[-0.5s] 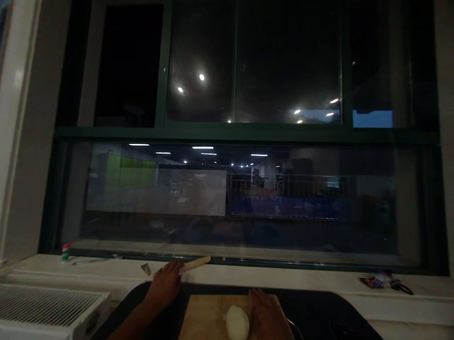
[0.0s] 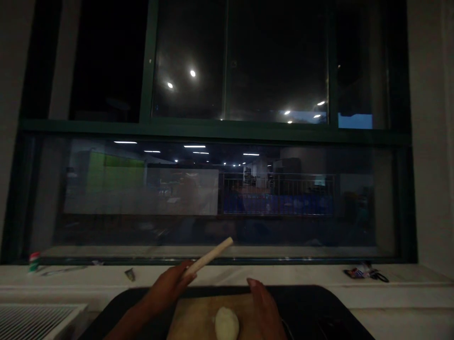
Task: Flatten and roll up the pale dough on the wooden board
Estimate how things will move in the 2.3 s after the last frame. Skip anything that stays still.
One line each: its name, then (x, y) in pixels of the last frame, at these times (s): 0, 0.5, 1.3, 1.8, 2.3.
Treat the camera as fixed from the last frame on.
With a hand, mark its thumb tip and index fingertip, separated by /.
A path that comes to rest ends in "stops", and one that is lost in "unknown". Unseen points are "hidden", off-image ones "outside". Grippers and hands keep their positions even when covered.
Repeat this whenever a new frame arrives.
wooden rolling pin: (203, 262) (237, 316) (231, 328) outside (232, 311)
left hand: (193, 275)/(196, 269) (220, 306)/(223, 302) (211, 313)/(217, 299) (210, 323)/(217, 310) (213, 294)/(214, 297)
right hand: (255, 288)/(247, 282) (255, 286)/(250, 292) (255, 306)/(250, 299) unknown

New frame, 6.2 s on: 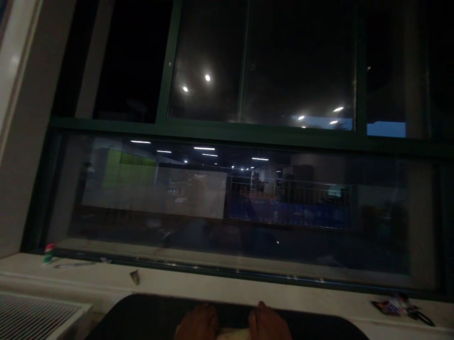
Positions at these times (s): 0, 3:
wooden rolling pin: (233, 333) outside
left hand: (213, 315)/(216, 321) (220, 323)/(222, 328)

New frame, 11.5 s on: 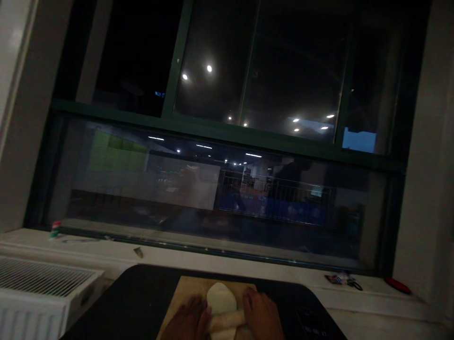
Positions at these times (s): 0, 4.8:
wooden rolling pin: (227, 321) (230, 307)
right hand: (248, 295)/(244, 300) (240, 283)/(238, 285)

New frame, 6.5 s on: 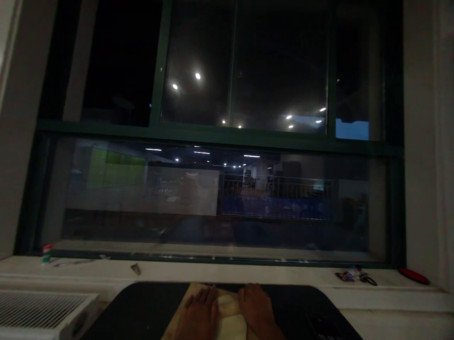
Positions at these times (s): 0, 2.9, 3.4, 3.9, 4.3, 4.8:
wooden rolling pin: (228, 309) outside outside outside (229, 339) (230, 335)
left hand: (216, 303)/(217, 289) (221, 307)/(224, 290) (216, 334)/(220, 310) (214, 331)/(218, 307) (219, 312)/(217, 297) (216, 314)/(216, 300)

